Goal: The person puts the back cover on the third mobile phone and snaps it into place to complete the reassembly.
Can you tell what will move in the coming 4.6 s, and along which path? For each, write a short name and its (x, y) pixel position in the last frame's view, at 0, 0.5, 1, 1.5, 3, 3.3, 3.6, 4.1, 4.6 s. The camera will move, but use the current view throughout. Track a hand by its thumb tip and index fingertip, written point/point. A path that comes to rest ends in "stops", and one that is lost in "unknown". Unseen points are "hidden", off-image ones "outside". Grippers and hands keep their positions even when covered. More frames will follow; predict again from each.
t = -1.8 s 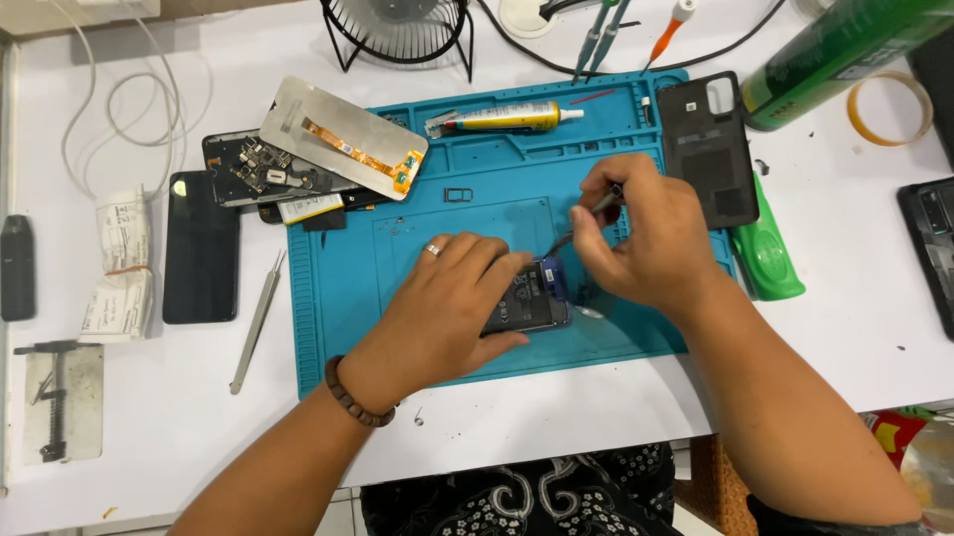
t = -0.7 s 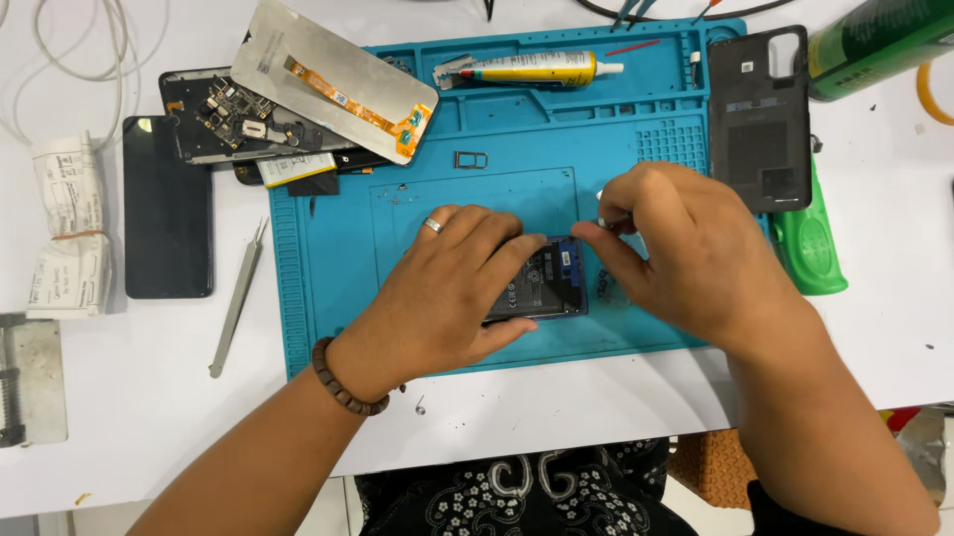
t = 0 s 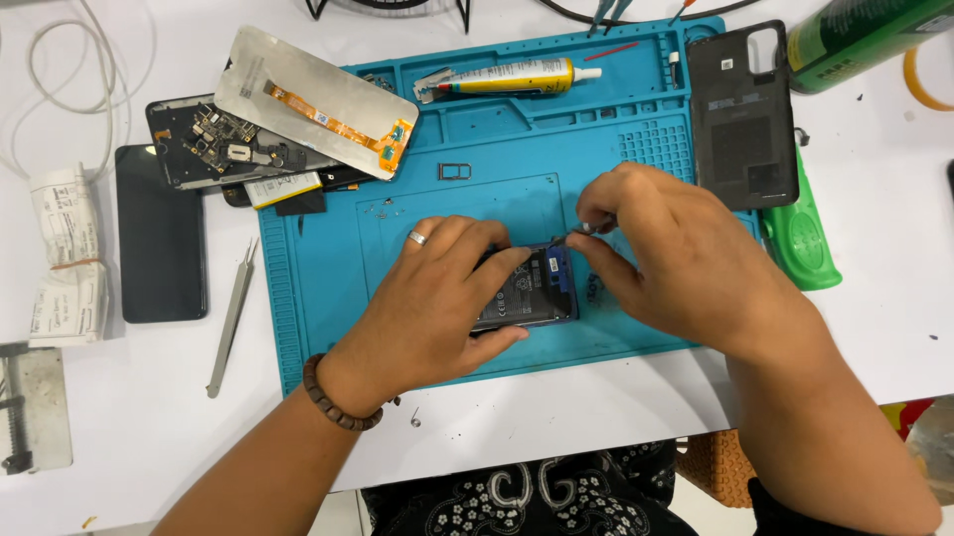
small dark precision screwdriver: (581, 229) (585, 224) (593, 222) (581, 235) (604, 223) (601, 210) (619, 216) (655, 196) (616, 207)
left hand: (529, 345)/(529, 261) (531, 342)/(530, 262) (531, 344)/(528, 261) (532, 342)/(528, 264) (542, 286)/(545, 246) (548, 269)/(548, 245) (557, 261)/(548, 263) (556, 197)/(555, 188) (569, 348)/(555, 260)
right hand: (580, 249)/(598, 222) (566, 262)/(602, 217) (553, 242)/(605, 220) (567, 248)/(591, 232) (597, 252)/(600, 212) (569, 229)/(603, 192) (586, 224)/(618, 190) (631, 189)/(663, 167) (590, 218)/(613, 193)

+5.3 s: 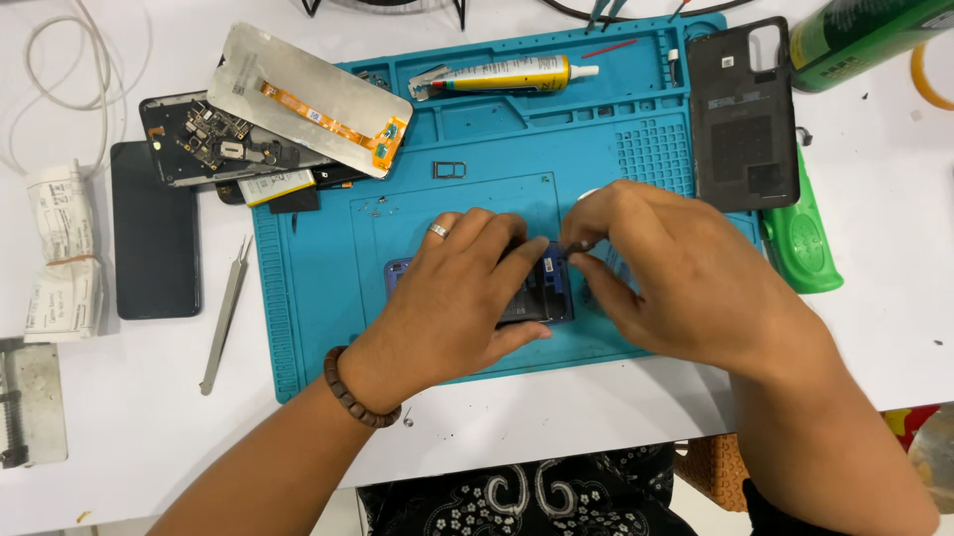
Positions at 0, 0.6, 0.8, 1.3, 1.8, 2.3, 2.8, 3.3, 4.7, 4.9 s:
small dark precision screwdriver: (574, 247) (592, 239) (594, 233) (602, 230) (620, 219) (636, 214) (607, 223) (595, 240) (583, 255) (591, 249)
left hand: (553, 344)/(544, 249) (552, 347)/(544, 251) (554, 346)/(545, 251) (554, 347)/(540, 261) (565, 268)/(552, 274) (548, 201)/(552, 191) (549, 345)/(549, 252) (541, 347)/(540, 254) (545, 344)/(542, 252) (548, 345)/(551, 253)
right hand: (574, 269)/(588, 242) (570, 240)/(601, 237) (566, 260)/(598, 225) (554, 255)/(610, 222) (594, 224)/(628, 210) (616, 208)/(644, 202) (577, 228)/(612, 213) (546, 269)/(605, 229) (598, 266)/(596, 254) (553, 269)/(604, 238)

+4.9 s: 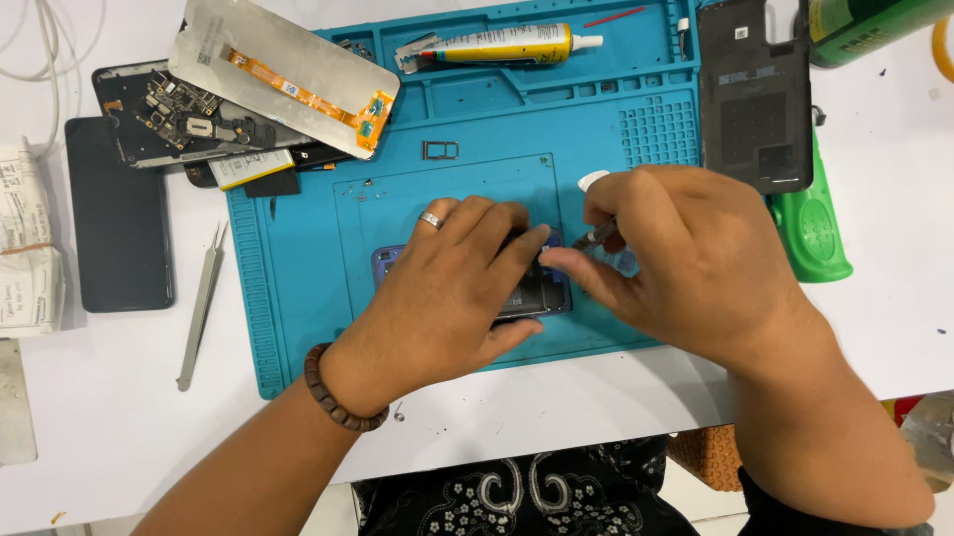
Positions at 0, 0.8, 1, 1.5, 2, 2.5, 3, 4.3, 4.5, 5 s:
small dark precision screwdriver: (593, 237) (598, 247) (608, 235) (620, 227) (622, 218) (622, 217) (615, 231) (620, 239) (612, 259) (629, 234)
left hand: (545, 336)/(549, 240) (562, 343)/(562, 242) (565, 324)/(559, 243) (569, 295)/(552, 267) (566, 300)/(562, 259) (558, 297)/(564, 258) (558, 294)/(565, 258) (560, 320)/(559, 279) (559, 318)/(557, 283) (566, 298)/(563, 276)
right hand: (553, 259)/(608, 225) (618, 258)/(606, 247) (564, 264)/(618, 213) (591, 234)/(633, 216) (595, 238)/(628, 212) (598, 234)/(626, 211) (587, 254)/(627, 222) (589, 256)/(620, 232) (619, 277)/(618, 233) (612, 237)/(641, 227)

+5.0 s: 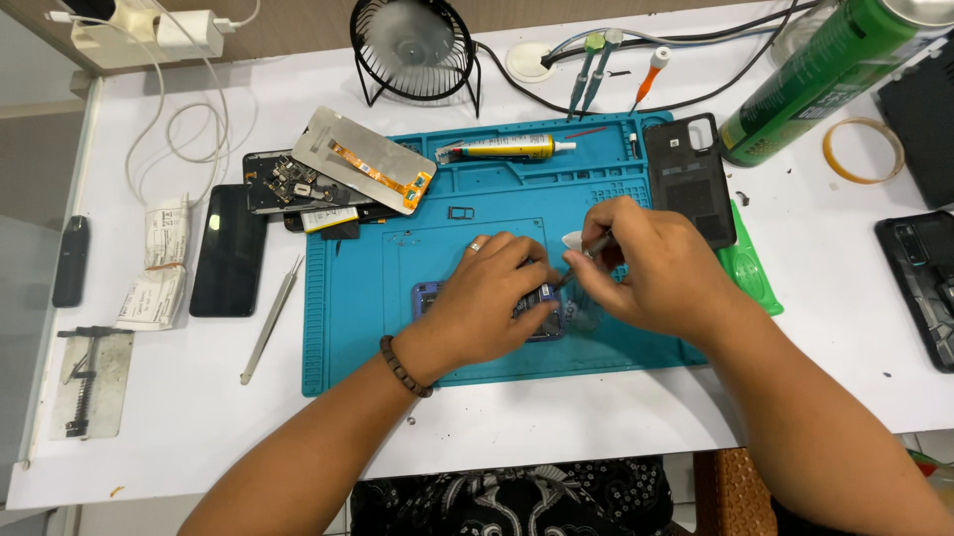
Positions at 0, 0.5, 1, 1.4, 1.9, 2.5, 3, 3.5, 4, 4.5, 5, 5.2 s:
small dark precision screwdriver: (587, 255) (592, 256) (584, 258) (581, 258) (573, 274) (570, 279) (564, 286) hidden hidden hidden (566, 286) (559, 289)
left hand: (551, 314)/(549, 297) (538, 234)/(539, 235) (531, 293)/(531, 272) (539, 349)/(529, 287) (545, 370)/(539, 288) (543, 378)/(540, 296) (546, 369)/(538, 295) (550, 367)/(546, 293) (535, 356)/(532, 286) (544, 359)/(536, 289) stops
right hand: (577, 259)/(593, 247) (578, 256)/(593, 249) (565, 270)/(575, 261) (565, 269)/(574, 259) (548, 291)/(577, 273) (563, 307)/(573, 283) (555, 306)/(565, 292) (565, 314)/(577, 303) (568, 303)/(568, 295) (566, 305)/(573, 298) (558, 304)/(579, 289) (566, 306)/(573, 290)

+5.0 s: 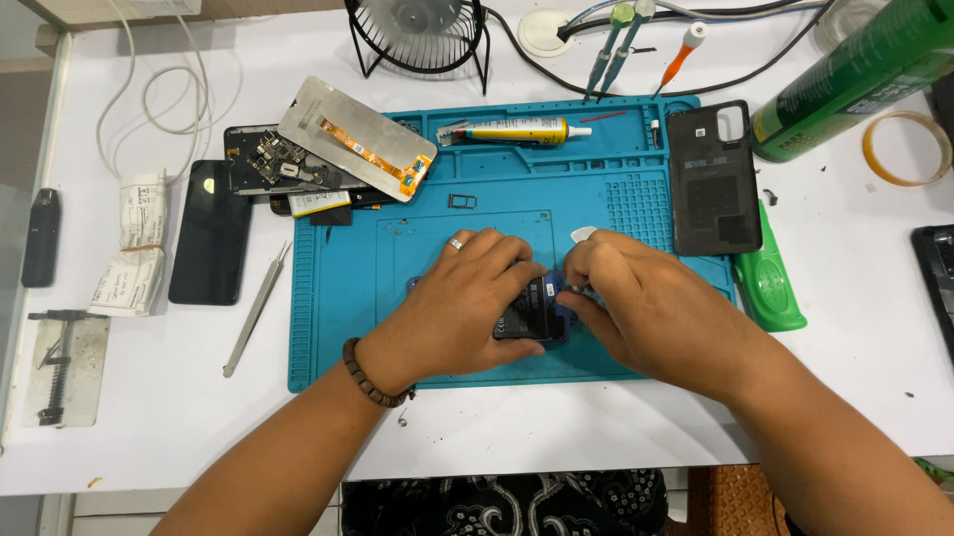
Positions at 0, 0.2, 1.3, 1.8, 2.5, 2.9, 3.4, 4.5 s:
small dark precision screwdriver: (575, 289) (567, 292) (567, 290) (568, 293) (580, 285) (583, 280) (596, 274) (589, 286)
left hand: (545, 364)/(543, 283) (546, 363)/(541, 285) (543, 363)/(543, 283) (545, 363)/(542, 283) (547, 363)/(540, 286) (546, 361)/(541, 285) (548, 348)/(547, 289) (547, 235)/(548, 231)
right hand: (566, 307)/(590, 294) (574, 310)/(583, 294) (577, 309)/(577, 293) (583, 311)/(579, 293) (547, 311)/(595, 284) (551, 317)/(592, 274) (584, 298)/(604, 276) (558, 305)/(604, 284)

